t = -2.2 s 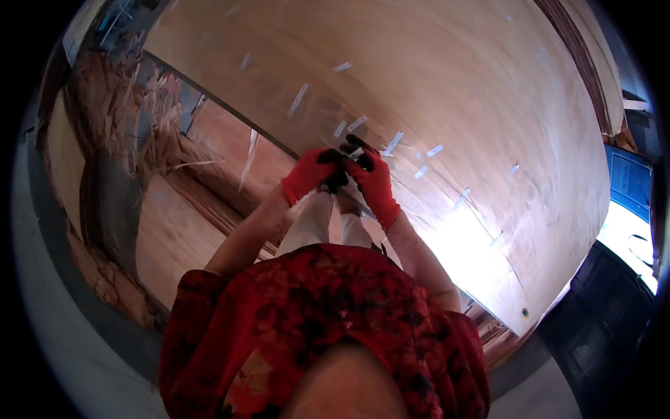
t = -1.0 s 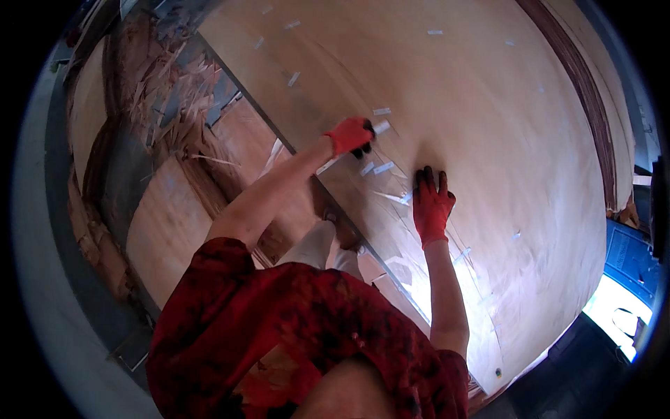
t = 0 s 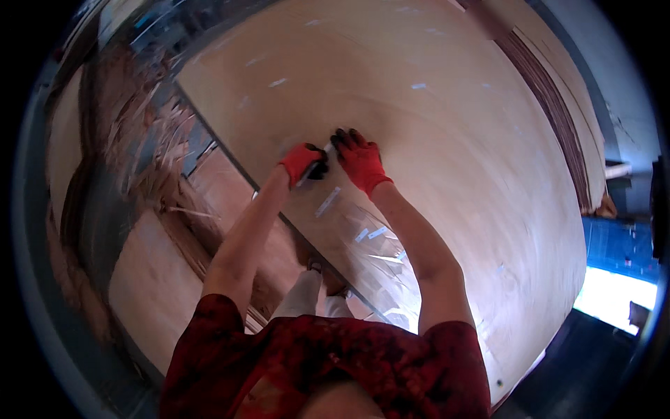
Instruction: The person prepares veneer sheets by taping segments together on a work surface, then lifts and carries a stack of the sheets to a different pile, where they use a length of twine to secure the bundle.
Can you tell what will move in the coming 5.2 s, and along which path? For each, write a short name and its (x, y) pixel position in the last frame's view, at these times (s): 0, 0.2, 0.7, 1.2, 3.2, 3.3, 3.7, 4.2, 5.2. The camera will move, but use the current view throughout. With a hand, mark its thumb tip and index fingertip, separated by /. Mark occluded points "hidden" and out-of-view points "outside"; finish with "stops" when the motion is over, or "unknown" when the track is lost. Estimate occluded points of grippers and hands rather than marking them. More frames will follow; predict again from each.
white tape strip: (317, 161) (297, 117) (381, 307) (425, 406) (527, 381) (529, 377) (549, 343) (546, 321) (550, 323)
left hand: (325, 152)/(327, 159) (292, 124)/(292, 128) (358, 272)/(358, 271) (434, 399)/(434, 398) (515, 384)/(518, 380) (516, 384)/(519, 380) (530, 364)/(533, 361) (542, 325)/(543, 321) (492, 380)/(486, 384)
right hand: (341, 156)/(336, 139) (338, 157)/(334, 139) (368, 287)/(367, 268) (440, 398)/(441, 393) (530, 375)/(528, 373) (531, 372)/(529, 371) (550, 337)/(547, 336) (545, 316)/(543, 316) (545, 353)/(544, 351)

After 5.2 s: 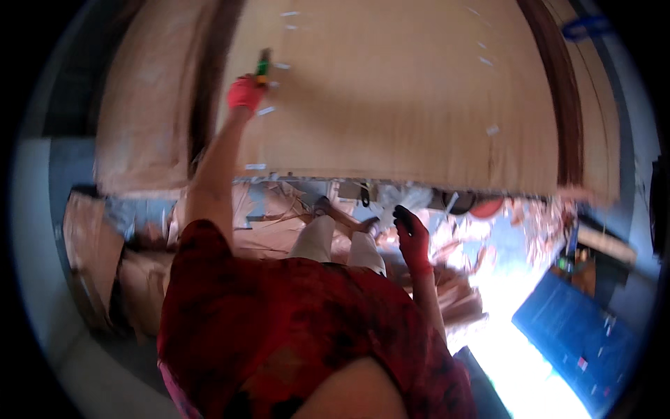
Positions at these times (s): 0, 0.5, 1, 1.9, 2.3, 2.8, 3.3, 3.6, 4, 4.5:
green and orange utility knife: (263, 68) (367, 171) (448, 193) hidden hidden hidden hidden (448, 198) stops
long thin bamboo stick: hidden hidden hidden (615, 170) (615, 170) (615, 170) (610, 136) (609, 127) (594, 113) (527, 86)
left hand: (261, 84)/(250, 82) (348, 184)/(353, 176) (430, 199)/(426, 184) (478, 207)/(473, 196) (506, 212)/(500, 205) (533, 216)/(528, 213) (512, 231)/(507, 230) (471, 257)/(466, 256) (442, 274)/(437, 271) (391, 287)/(375, 286)
right hand: (399, 222)/(400, 208) (416, 261)/(417, 252) (470, 301)/(471, 294) (568, 250)/(571, 245) (592, 233)/(596, 232) (593, 221)/(599, 217) (599, 226)/(596, 230) (586, 236)/(582, 239) (584, 218)/(578, 221) (546, 202)/(536, 206)

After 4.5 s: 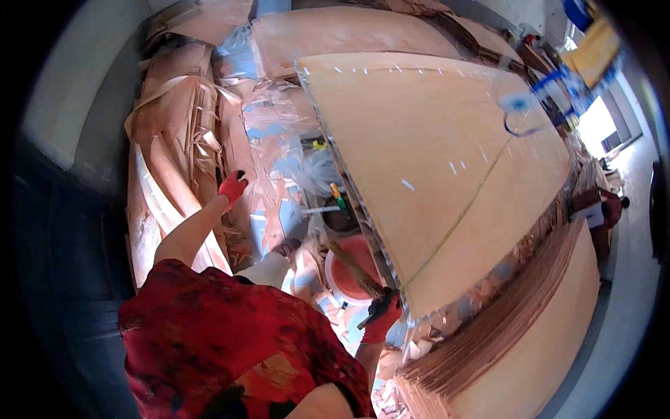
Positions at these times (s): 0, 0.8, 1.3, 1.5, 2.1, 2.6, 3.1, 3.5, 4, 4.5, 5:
large taped veneer sheet: (445, 157) (428, 129) (432, 117) (445, 133) (446, 170) (439, 178) (446, 175) stops
long thin bamboo stick: (471, 201) (436, 117) (425, 110) (427, 111) hidden hidden (313, 155) (313, 150) (308, 162) stops
narrow veneer strip: hidden hidden hidden (397, 60) (397, 60) (397, 60) (408, 81) (423, 85) (405, 78) (436, 40) (423, 108)
left hand: (250, 182)/(247, 174) (308, 73)/(302, 66) (343, 50)/(345, 47) (381, 73)/(385, 68) (395, 178)/(404, 171) (369, 212)/(377, 211) (360, 78)/(364, 64) (356, 76)/(357, 74) (357, 87)/(358, 89) (383, 31)/(382, 36) (369, 129)/(366, 133)
right hand: (401, 294)/(389, 290) (344, 188)/(344, 187) (342, 164)/(330, 164) (341, 158)/(331, 160) (340, 173)/(336, 171) (330, 169)/(325, 167) (328, 160)/(323, 161) (328, 155)/(323, 154) stops

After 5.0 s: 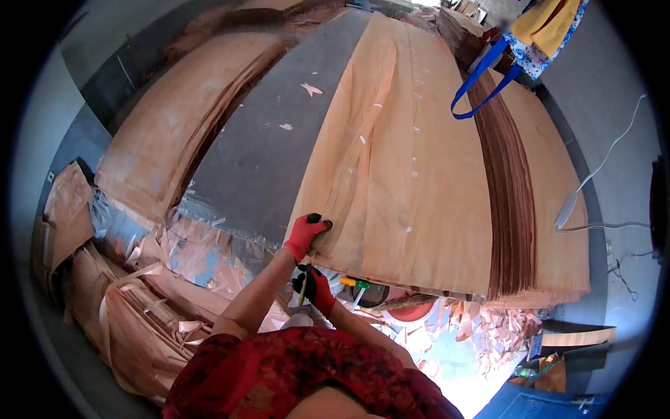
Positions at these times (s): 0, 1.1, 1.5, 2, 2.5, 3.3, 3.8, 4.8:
large taped veneer sheet: (398, 168) (398, 168) (398, 168) (397, 196) (388, 209) (403, 167) (440, 176) (532, 204)
long thin bamboo stick: (304, 288) (305, 281) (287, 278) (296, 274) (275, 272) (301, 275) (435, 280) (593, 303)
narrow veneer strip: (354, 157) (247, 196) (246, 180) (246, 180) hidden hidden hidden hidden
left hand: (328, 225)/(325, 227) (223, 343)/(221, 342) (264, 280)/(280, 289) (294, 290)/(298, 294) (273, 291)/(263, 286) (298, 296)/(300, 293) (379, 325)/(383, 317) (497, 283)/(504, 279)
right hand: (310, 267)/(299, 267) (304, 270)/(298, 267) (284, 277)/(284, 276) (300, 239)/(320, 225) (399, 281)/(413, 274) (297, 227)/(315, 217) (435, 229)/(432, 221) (594, 291)/(597, 282)

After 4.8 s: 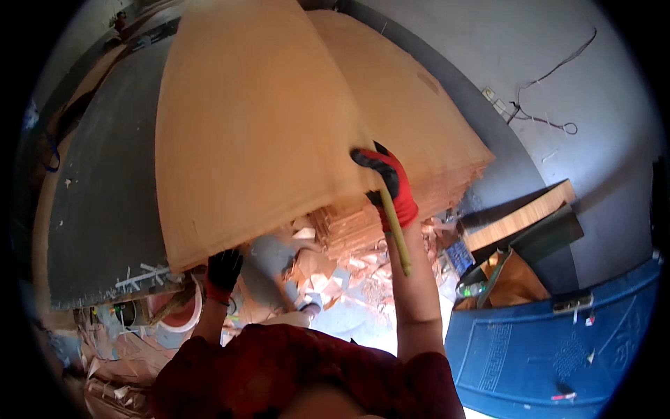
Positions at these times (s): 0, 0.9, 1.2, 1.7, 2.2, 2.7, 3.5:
large taped veneer sheet: (251, 126) (409, 88) (407, 89) (414, 94) (419, 100) (412, 100) (404, 106)
long thin bamboo stick: (385, 199) (502, 169) (501, 165) (497, 175) (493, 195) (494, 196) (487, 184)
left hand: (207, 254)/(219, 242) (319, 167)/(327, 160) (329, 166)/(326, 164) (328, 201)/(325, 197) (348, 220)/(345, 217) (350, 228)/(347, 224) (344, 213)/(340, 212)
right hand: (359, 174)/(353, 153) (490, 137)/(486, 132) (488, 137)/(484, 133) (479, 150)/(476, 143) (477, 172)/(476, 164) (476, 172)/(473, 165) (469, 162)/(466, 153)

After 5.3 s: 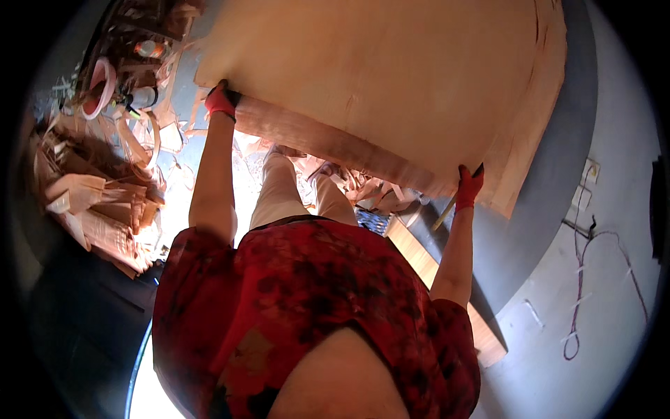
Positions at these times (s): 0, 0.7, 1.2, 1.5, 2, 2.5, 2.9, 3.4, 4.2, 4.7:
large taped veneer sheet: (387, 58) (377, 60) (410, 50) (440, 44) stops
long thin bamboo stick: (444, 214) (432, 207) (424, 185) (447, 206) (449, 208) (471, 227) (461, 227) (550, 166) (490, 79) (472, 73)
left hand: (227, 79)/(229, 77) (206, 76)/(215, 73) (354, 94)/(361, 68) (381, 100)/(392, 76) (371, 99)/(381, 73) (366, 98)/(374, 71) (369, 97)/(377, 72) (363, 92)/(375, 68) (363, 89)/(376, 66) (367, 86)/(378, 62)
right hand: (464, 167)/(478, 159) (455, 158)/(470, 151) (421, 191)/(436, 193) (442, 216)/(448, 214) (443, 222)/(440, 223) (458, 244)/(459, 246) (441, 255)/(441, 255) (490, 254)/(487, 255) (443, 197)/(442, 195) (469, 189)/(457, 190)

